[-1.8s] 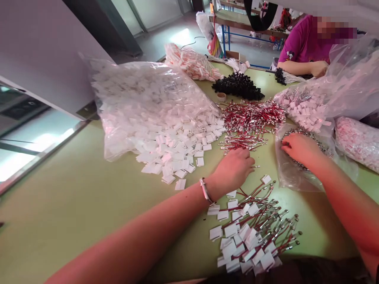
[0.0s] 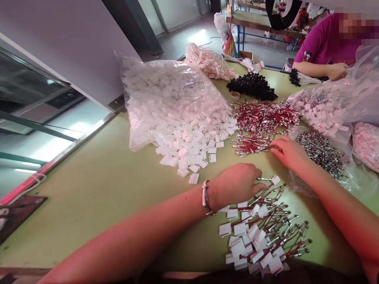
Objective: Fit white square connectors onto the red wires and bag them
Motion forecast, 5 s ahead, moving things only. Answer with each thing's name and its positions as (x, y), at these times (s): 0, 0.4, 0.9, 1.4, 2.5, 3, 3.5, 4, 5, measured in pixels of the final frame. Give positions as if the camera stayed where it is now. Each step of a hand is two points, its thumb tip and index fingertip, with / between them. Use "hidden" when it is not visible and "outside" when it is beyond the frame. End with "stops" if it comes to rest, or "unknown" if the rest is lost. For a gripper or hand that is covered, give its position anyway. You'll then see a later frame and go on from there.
red wire with metal ends: (268, 148) (269, 151) (263, 154) (266, 157) (262, 160) (269, 157) (268, 159) (263, 161) (264, 171)
white square connector: hidden hidden hidden hidden hidden (225, 138) (231, 135) (255, 160) (258, 168)
left hand: (266, 181)/(254, 185) (264, 170)/(256, 175) (259, 157)/(261, 158) (261, 159)/(262, 163) (259, 160)/(261, 163) (220, 145)/(226, 139) (223, 143)/(233, 135) (256, 160)/(259, 155) (262, 170)/(257, 166)
right hand: (273, 150)/(270, 150) (274, 151)/(272, 154) (285, 151)/(286, 155) (279, 153)/(277, 154) (268, 164)/(262, 161) (274, 159)/(270, 161) (274, 161)/(270, 164) (270, 163)/(265, 168) (264, 170)/(266, 177)

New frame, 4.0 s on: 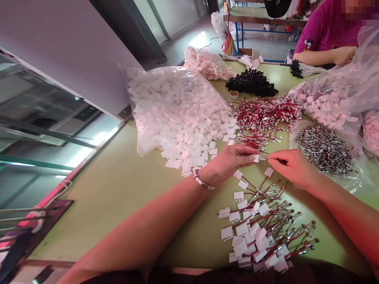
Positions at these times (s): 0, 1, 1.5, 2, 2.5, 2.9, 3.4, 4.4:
red wire with metal ends: (264, 159) (265, 169) (267, 196) hidden hidden hidden hidden hidden
white square connector: (255, 159) (259, 167) (258, 181) (257, 196) stops
white square connector: hidden hidden hidden hidden (231, 133) (237, 141) (250, 147) (253, 155)
red wire with metal ends: hidden hidden hidden hidden hidden (253, 141) (257, 149) (258, 156)
left hand: (257, 158)/(259, 153) (262, 168)/(258, 164) (266, 198)/(264, 199) (231, 143)/(232, 143) (233, 136)/(236, 134) (239, 138)/(240, 137) (248, 145)/(249, 142) (255, 154)/(253, 155)
right hand: (270, 161)/(267, 166) (265, 168)/(268, 176) (274, 151)/(276, 158) (258, 140)/(259, 140) (268, 144)/(265, 144) (258, 141)/(258, 144) (261, 150)/(260, 156) (259, 158)/(258, 164)

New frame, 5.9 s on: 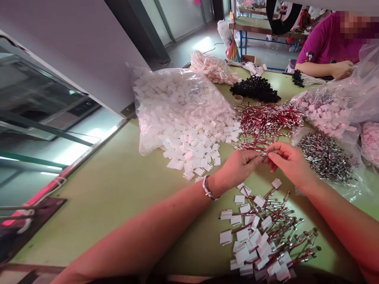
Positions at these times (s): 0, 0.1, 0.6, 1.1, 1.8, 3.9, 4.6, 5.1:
red wire with metal ends: hidden hidden hidden hidden hidden (263, 134) (271, 149) (272, 151)
left hand: (262, 158)/(264, 166) (261, 157)/(264, 165) (259, 160)/(262, 168) (260, 157)/(258, 167) (259, 158)/(262, 167) (263, 132)/(264, 135) (269, 148)/(265, 157) (269, 153)/(264, 164)

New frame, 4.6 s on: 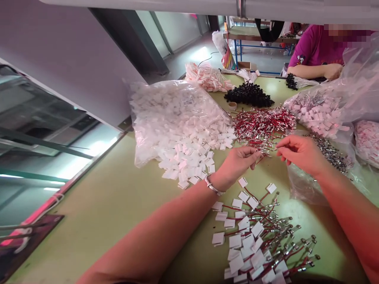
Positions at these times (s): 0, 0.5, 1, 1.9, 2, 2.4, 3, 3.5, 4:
red wire with metal ends: (262, 154) (263, 156) (265, 166) (263, 158) (264, 159) (267, 165) (258, 180) stops
left hand: (261, 152)/(258, 162) (261, 157)/(257, 169) (263, 166)/(258, 176) (263, 160)/(263, 169) (261, 162)/(260, 170) (265, 167)/(265, 169) (262, 155)/(261, 158) (260, 151)/(265, 152) (263, 155)/(257, 165)
right hand: (280, 149)/(277, 149) (264, 158)/(266, 159) (290, 149)/(291, 154) (266, 158)/(262, 161) (267, 160)/(266, 165) (268, 167)/(271, 171) (294, 158)/(295, 158) (278, 150)/(273, 153) (272, 152)/(264, 152)

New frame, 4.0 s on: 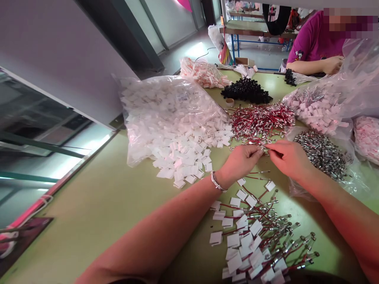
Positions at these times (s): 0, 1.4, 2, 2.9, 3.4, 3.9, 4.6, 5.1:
red wire with metal ends: (264, 148) (255, 174) stops
red wire with metal ends: hidden hidden (244, 130) (262, 147) (263, 157) (259, 167) (254, 169) (254, 169)
left hand: (261, 152)/(254, 163) (256, 152)/(257, 156) (243, 135)/(246, 132) (260, 148)/(258, 158) (260, 156)/(258, 161) (257, 167)/(247, 176) (260, 154)/(258, 164) (260, 154)/(258, 163)
right hand: (271, 150)/(262, 149) (297, 149)/(298, 153) (286, 153)/(289, 156) (266, 151)/(261, 152) (265, 160)/(267, 167) (300, 150)/(299, 151) (269, 154)/(263, 157) (268, 153)/(262, 157)

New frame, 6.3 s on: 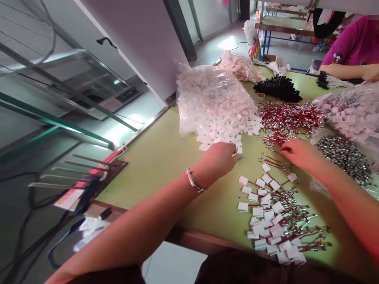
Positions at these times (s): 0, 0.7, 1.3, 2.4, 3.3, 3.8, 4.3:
red wire with metal ends: (273, 157) (271, 159) (271, 161) (270, 167) (276, 179) hidden hidden
white square connector: (239, 149) (258, 149) (262, 159) (266, 168) hidden hidden hidden
white square connector: hidden hidden hidden (243, 148) (243, 148) (245, 148) (259, 153)
left hand: (240, 157)/(232, 161) (256, 145)/(253, 152) (264, 155)/(266, 158) (268, 170)/(267, 171) (273, 195)/(269, 197) (240, 150)/(244, 151) (261, 156)/(260, 152)
right hand: (284, 153)/(283, 157) (276, 160)/(279, 166) (274, 163)/(275, 169) (271, 171)/(275, 177) (277, 179)/(281, 187) (276, 158)/(275, 161) (275, 157)/(274, 161)

